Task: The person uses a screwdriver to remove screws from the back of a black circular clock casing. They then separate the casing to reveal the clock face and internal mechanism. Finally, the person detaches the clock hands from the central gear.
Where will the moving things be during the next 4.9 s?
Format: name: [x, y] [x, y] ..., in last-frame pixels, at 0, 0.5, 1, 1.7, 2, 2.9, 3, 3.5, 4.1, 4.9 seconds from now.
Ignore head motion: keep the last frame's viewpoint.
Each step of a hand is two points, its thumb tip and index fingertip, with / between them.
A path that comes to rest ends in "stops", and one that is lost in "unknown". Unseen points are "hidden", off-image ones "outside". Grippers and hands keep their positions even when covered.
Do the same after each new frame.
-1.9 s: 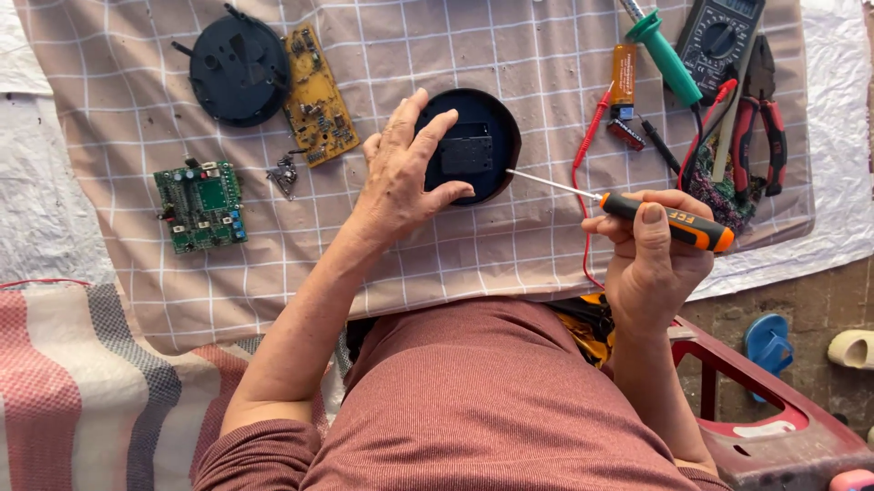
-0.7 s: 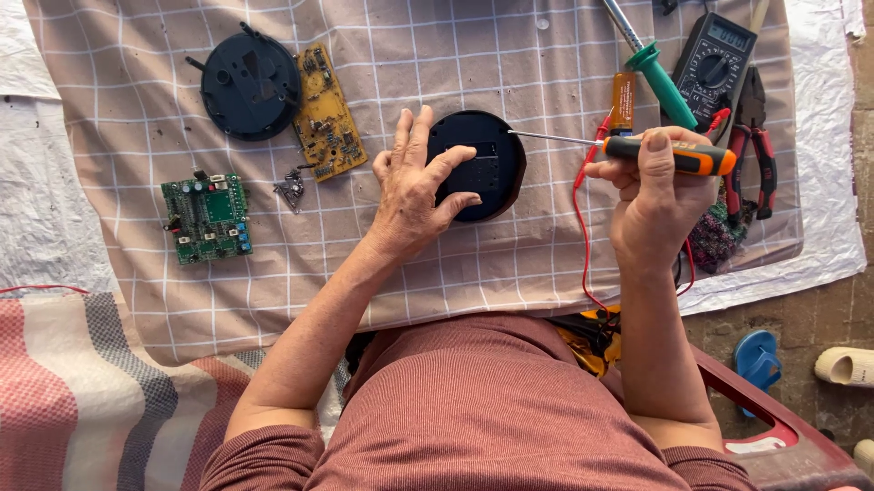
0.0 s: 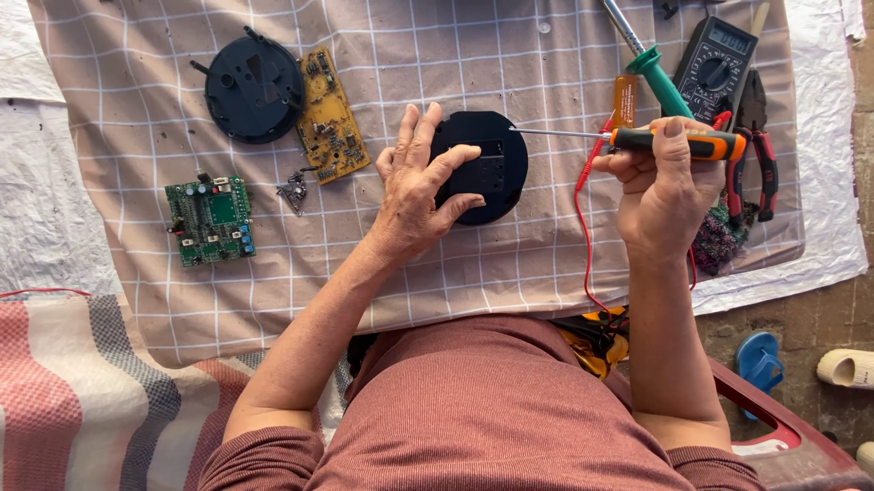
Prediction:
orange and black screwdriver: [631, 139] [624, 162] [620, 163] [649, 220] [642, 234] [654, 245] [652, 245] [648, 244] [638, 239] [641, 218]
left hand: [483, 198]/[476, 153] [471, 200]/[476, 156] [477, 197]/[479, 148] [465, 202]/[481, 148] [456, 198]/[481, 154] [452, 188]/[488, 150] [453, 191]/[490, 153] [453, 189]/[488, 150] [451, 191]/[488, 153] [503, 197]/[456, 140]
right hand: [673, 122]/[661, 130] [649, 149]/[649, 154] [645, 153]/[647, 154] [694, 220]/[680, 218] [683, 232]/[671, 229] [693, 243]/[676, 242] [692, 243]/[675, 241] [686, 243]/[669, 241] [673, 235]/[660, 233] [667, 219]/[666, 217]

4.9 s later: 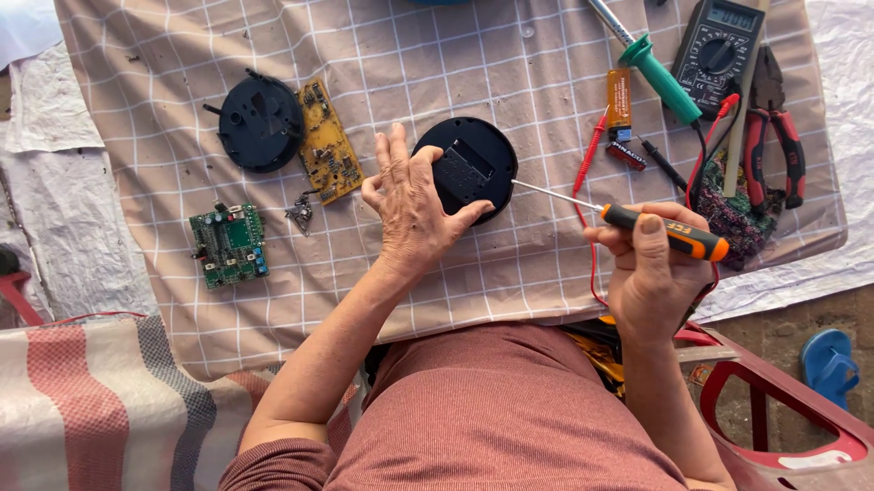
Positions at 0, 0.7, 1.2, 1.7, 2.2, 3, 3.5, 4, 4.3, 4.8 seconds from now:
orange and black screwdriver: [623, 217] [598, 194] [600, 204] [594, 208] [588, 224] [606, 222] [597, 188] [564, 186] [606, 181] [591, 215]
left hand: [490, 204]/[438, 153] [481, 204]/[438, 155] [478, 202]/[438, 150] [466, 207]/[441, 139] [461, 214]/[454, 141] [487, 204]/[433, 135] [482, 198]/[435, 148] [481, 199]/[436, 154] [484, 193]/[438, 144] [467, 205]/[447, 137]
right hand: [648, 216]/[650, 213] [605, 193]/[619, 182] [614, 206]/[626, 198] [614, 206]/[620, 198] [603, 222]/[613, 212] [631, 224]/[637, 217] [610, 190]/[620, 181] [548, 189]/[571, 177] [629, 173]/[635, 171] [607, 215]/[619, 208]

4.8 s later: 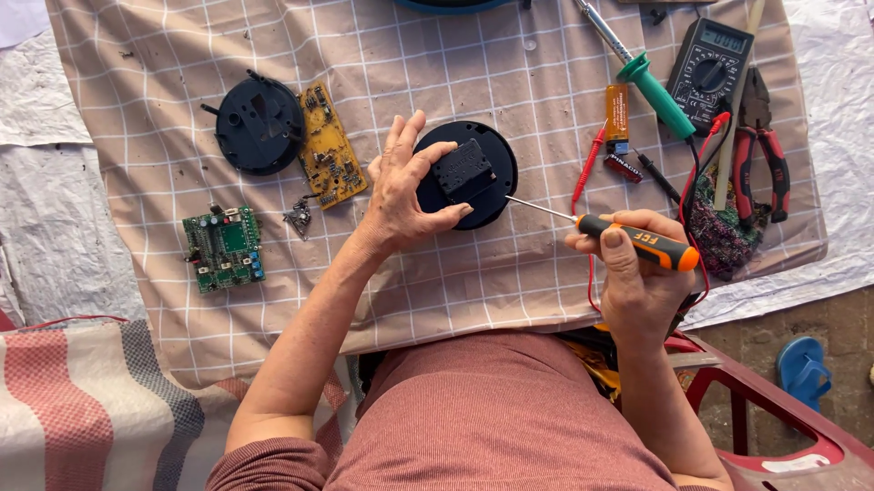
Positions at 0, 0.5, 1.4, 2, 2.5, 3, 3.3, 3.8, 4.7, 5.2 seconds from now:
black round clock casing: [464, 175] [465, 172] [465, 172] [463, 172] [466, 173] [468, 172] [472, 170] [467, 165] [471, 141] [473, 140]
orange and black screwdriver: [597, 226] [593, 226] [616, 240] [611, 235] [600, 230] [601, 233] [604, 238] [593, 242] [595, 20] [514, 68]
left hand: [471, 213]/[452, 145] [470, 212]/[454, 146] [467, 210]/[453, 149] [466, 208]/[450, 147] [473, 210]/[455, 147] [476, 212]/[458, 148] [481, 224]/[451, 130] [475, 224]/[413, 159] [428, 122]/[420, 82] [410, 108]/[411, 84]
right hand: [612, 227]/[623, 220] [606, 230]/[619, 220] [637, 248]/[648, 237] [630, 239]/[637, 229] [621, 232]/[631, 224] [623, 233]/[632, 226] [626, 238]/[636, 231] [620, 240]/[619, 234] outside/[620, 6] [531, 12]/[531, 35]

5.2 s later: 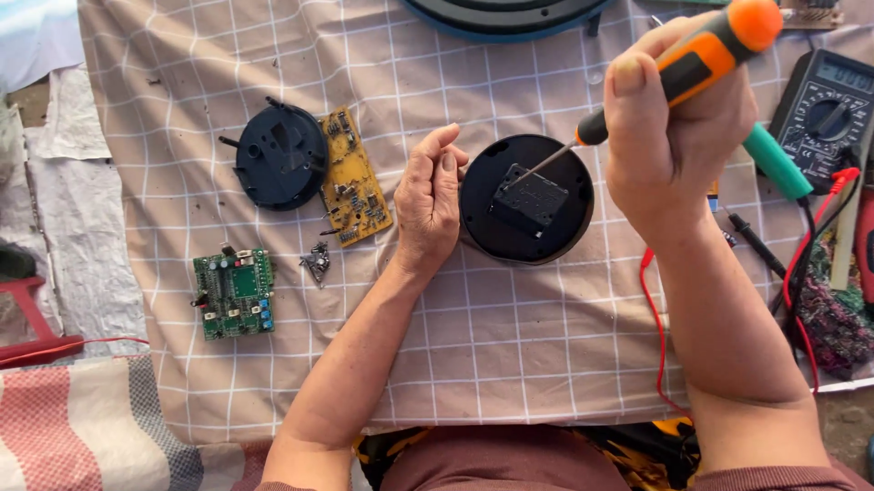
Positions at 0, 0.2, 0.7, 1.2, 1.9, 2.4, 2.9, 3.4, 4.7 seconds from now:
black round clock casing: [526, 199] [528, 198] [535, 202] [532, 205] [522, 188] [507, 164] [506, 167] [513, 163] [526, 169]
orange and black screwdriver: [597, 127] [597, 148] [689, 107] [638, 80] [658, 125] [622, 123] [624, 101] [642, 99] [659, 59]
left hand: [450, 159]/[454, 130] [452, 161]/[457, 135] [468, 169]/[468, 147] [469, 172]/[470, 152] [452, 174]/[455, 154] [467, 172]/[459, 131] [467, 173]/[448, 132] [476, 175]/[465, 154] [464, 184]/[472, 145]
right hand: [634, 55]/[624, 82] [630, 99]/[626, 110] [726, 16]/[751, 63] [594, 68]/[633, 64] [618, 105]/[651, 116] [607, 69]/[652, 89] [610, 39]/[648, 68] [642, 27]/[664, 66] outside/[668, 37]

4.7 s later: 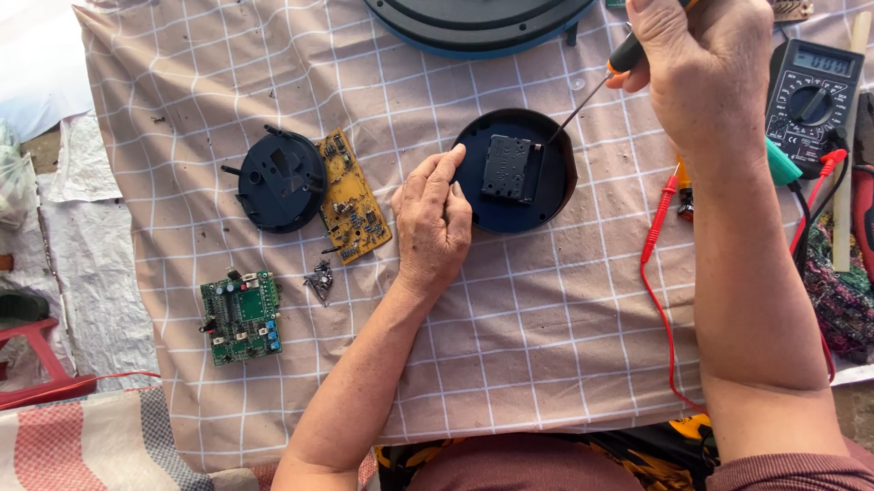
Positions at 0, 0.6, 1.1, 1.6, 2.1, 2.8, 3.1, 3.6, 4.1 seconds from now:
black round clock casing: [513, 170] [511, 165] [510, 166] [509, 167] [507, 165] [502, 167] [500, 168] [503, 167] [522, 205]
orange and black screwdriver: [627, 55] [652, 36] [645, 40] [633, 91] [558, 138] [523, 144] [515, 144] [539, 134] [589, 94]
left hand: [455, 189]/[460, 151] [464, 192]/[455, 147] [468, 190]/[457, 148] [445, 185]/[436, 141] [441, 183]/[435, 142] [437, 181]/[430, 142] [438, 180]/[432, 143] [462, 186]/[440, 147] [456, 188]/[442, 157]
right hand: outside/[633, 34] outside/[683, 10] outside/[659, 16] [669, 10]/[675, 53] [561, 93]/[576, 95] [512, 127]/[527, 121] [500, 130]/[518, 129] [519, 119]/[538, 113] [601, 44]/[613, 58]

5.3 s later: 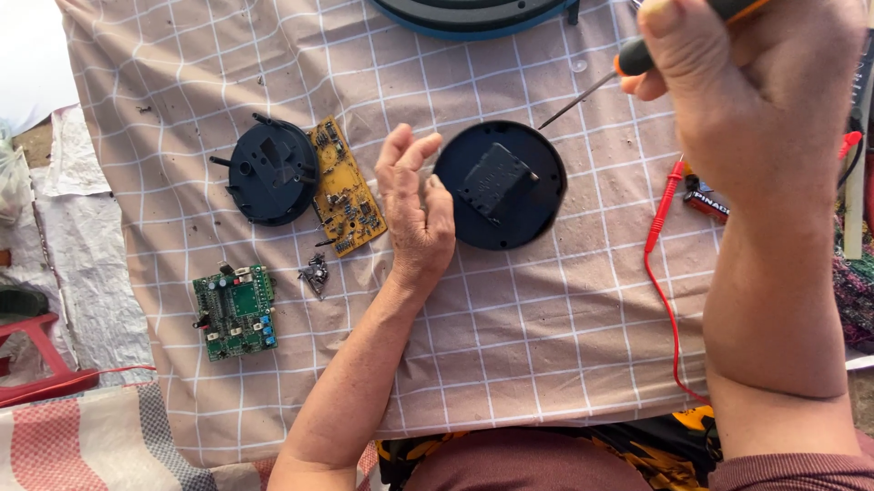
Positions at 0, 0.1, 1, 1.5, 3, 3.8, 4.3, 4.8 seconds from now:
black round clock casing: [500, 185] [479, 169] [479, 168] [476, 165] [485, 170] [490, 180] stops
orange and black screwdriver: [635, 56] [649, 51] [592, 76] [644, 33] [628, 109] [618, 123] [602, 96] [572, 128]
left hand: [431, 183]/[433, 141] [412, 184]/[416, 138] [436, 173]/[431, 137] [448, 174]/[439, 138] [475, 191]/[449, 136] [471, 198]/[454, 138] [449, 186]/[432, 141] [508, 217]/[449, 141]
right hand: outside/[659, 30] outside/[679, 24] [587, 15]/[597, 48] outside [625, 49]/[638, 101] [569, 137]/[630, 124] [583, 65]/[610, 78] [553, 84]/[583, 92]

